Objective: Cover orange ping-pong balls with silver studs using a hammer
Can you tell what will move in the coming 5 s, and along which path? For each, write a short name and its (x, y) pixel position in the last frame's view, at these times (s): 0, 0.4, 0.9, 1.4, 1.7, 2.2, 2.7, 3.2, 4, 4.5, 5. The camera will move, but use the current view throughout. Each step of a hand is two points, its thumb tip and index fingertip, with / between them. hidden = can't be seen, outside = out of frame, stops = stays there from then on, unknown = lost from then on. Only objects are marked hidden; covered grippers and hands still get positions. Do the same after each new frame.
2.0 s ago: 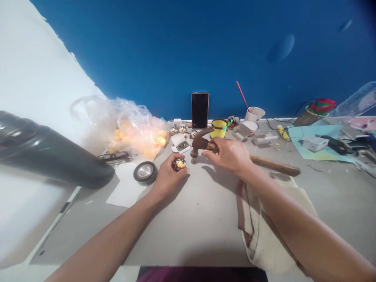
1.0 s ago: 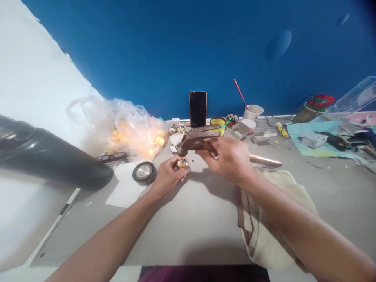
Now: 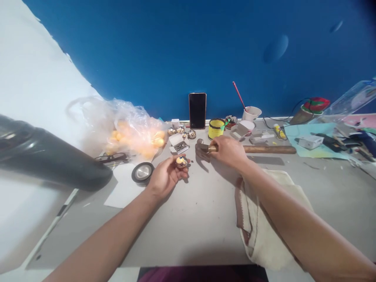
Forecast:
claw hammer with wooden handle: (244, 149) (239, 155) stops
left hand: (178, 156)/(185, 156) (179, 158)/(183, 156) (182, 159)/(184, 158) (184, 161)/(184, 156) (185, 161)/(186, 153) (187, 163)/(185, 155) (186, 163)/(185, 155) (185, 162)/(185, 154) (187, 162)/(184, 155) (187, 163)/(185, 155) (189, 166)/(183, 156)
right hand: (213, 151)/(213, 149) (214, 154)/(212, 152) (193, 159)/(194, 160) (192, 156)/(195, 159) (189, 157)/(193, 162) (189, 159)/(192, 164) (189, 160)/(193, 165) (191, 158)/(195, 163) (189, 159)/(193, 164) stops

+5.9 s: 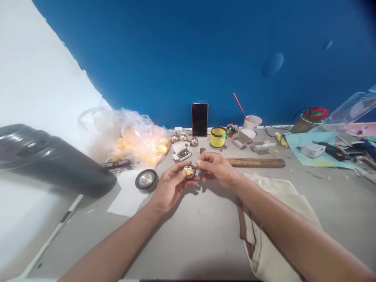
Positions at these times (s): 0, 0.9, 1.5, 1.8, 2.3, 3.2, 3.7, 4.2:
claw hammer with wooden handle: (241, 162) (241, 163) (236, 165) (236, 166) (233, 162) (242, 166) stops
orange ball partly covered in silver studs: (189, 172) (188, 174) (185, 173) (186, 175) (186, 171) (178, 171) (174, 164) (176, 164)
left hand: (190, 171)/(191, 164) (194, 177)/(192, 165) (193, 179)/(190, 174) (193, 180)/(190, 174) (194, 179)/(191, 173) (186, 175)/(181, 165) (182, 167)/(175, 156) (185, 166)/(181, 156)
right hand: (194, 163)/(200, 168) (214, 162)/(216, 161) (202, 164)/(209, 164) (201, 164)/(209, 165) (201, 162)/(209, 163) (213, 164)/(212, 161) (210, 160)/(211, 161) (210, 160)/(211, 161)

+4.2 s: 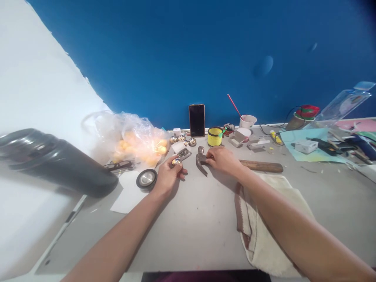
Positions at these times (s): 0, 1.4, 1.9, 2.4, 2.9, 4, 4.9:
orange ball partly covered in silver studs: (176, 163) (178, 168) (178, 168) (178, 169) (175, 173) (182, 170) (183, 169)
small white box of silver studs: (182, 153) hidden (184, 162) (184, 162) hidden hidden (186, 159)
left hand: (184, 164)/(180, 156) (185, 171)/(182, 163) (186, 171)/(182, 163) (185, 172)/(181, 164) (180, 161)/(179, 170) (190, 175)/(188, 166) (192, 173)/(183, 163)
right hand: (208, 159)/(209, 160) (184, 161)/(188, 159) (187, 159)/(187, 160) (188, 158)/(186, 160) (179, 160)/(180, 163) (181, 163)/(185, 166) (188, 165)/(192, 169)

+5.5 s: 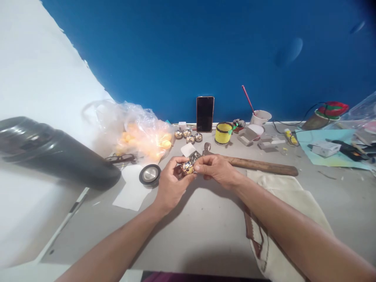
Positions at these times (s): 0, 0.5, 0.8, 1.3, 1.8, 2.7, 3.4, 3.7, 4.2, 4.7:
claw hammer with wooden handle: (247, 164) (247, 164) (247, 164) (247, 164) (247, 164) (247, 164) (247, 164) (248, 164) (251, 165) (239, 165)
left hand: (195, 174)/(187, 163) (196, 173)/(187, 163) (196, 174)/(187, 163) (195, 174)/(186, 163) (193, 172)/(187, 164) (196, 173)/(185, 163) (193, 168)/(194, 164) (191, 166)/(195, 164) (197, 176)/(193, 164) (198, 177)/(194, 169)
right hand: (192, 168)/(196, 172) (191, 169)/(195, 172) (192, 168)/(195, 171) (191, 169)/(196, 172) (191, 169)/(196, 173) (189, 168)/(196, 173) (204, 157)/(209, 163) (211, 158)/(213, 155) (213, 153)/(217, 155) (199, 161)/(206, 161)

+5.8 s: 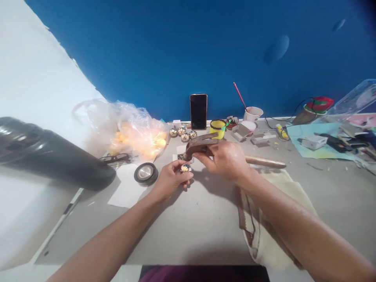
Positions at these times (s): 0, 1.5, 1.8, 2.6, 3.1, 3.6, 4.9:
left hand: (194, 175)/(190, 167) (196, 175)/(189, 169) (195, 174)/(187, 172) (197, 173)/(190, 169) (190, 169)/(188, 167) (188, 164)/(184, 168) (184, 160)/(184, 166)
right hand: (194, 155)/(204, 156) (194, 153)/(193, 154) (186, 157)/(186, 157) (188, 155)/(187, 156) (188, 153)/(187, 155) (185, 150)/(181, 152) (185, 158)/(181, 161)

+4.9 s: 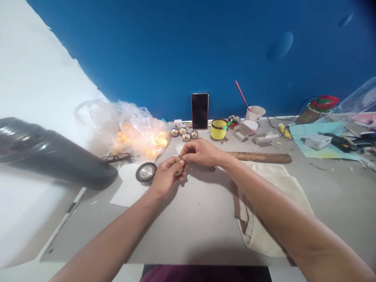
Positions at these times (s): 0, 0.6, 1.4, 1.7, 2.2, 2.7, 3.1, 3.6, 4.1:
orange ball partly covered in silver studs: (179, 170) (185, 166) stops
left hand: (185, 160)/(184, 166) (194, 170)/(190, 161) (193, 172)/(189, 161) (192, 171)/(185, 161) (194, 171)/(189, 160) (195, 171)/(184, 162) (195, 171)/(184, 162) (197, 173)/(188, 162) (193, 173)/(189, 163)
right hand: (185, 158)/(182, 161) (189, 150)/(190, 151) (188, 162)/(189, 162) (189, 166)/(190, 166) (191, 164)/(193, 164) (190, 166)/(193, 165) (191, 167)/(192, 165) stops

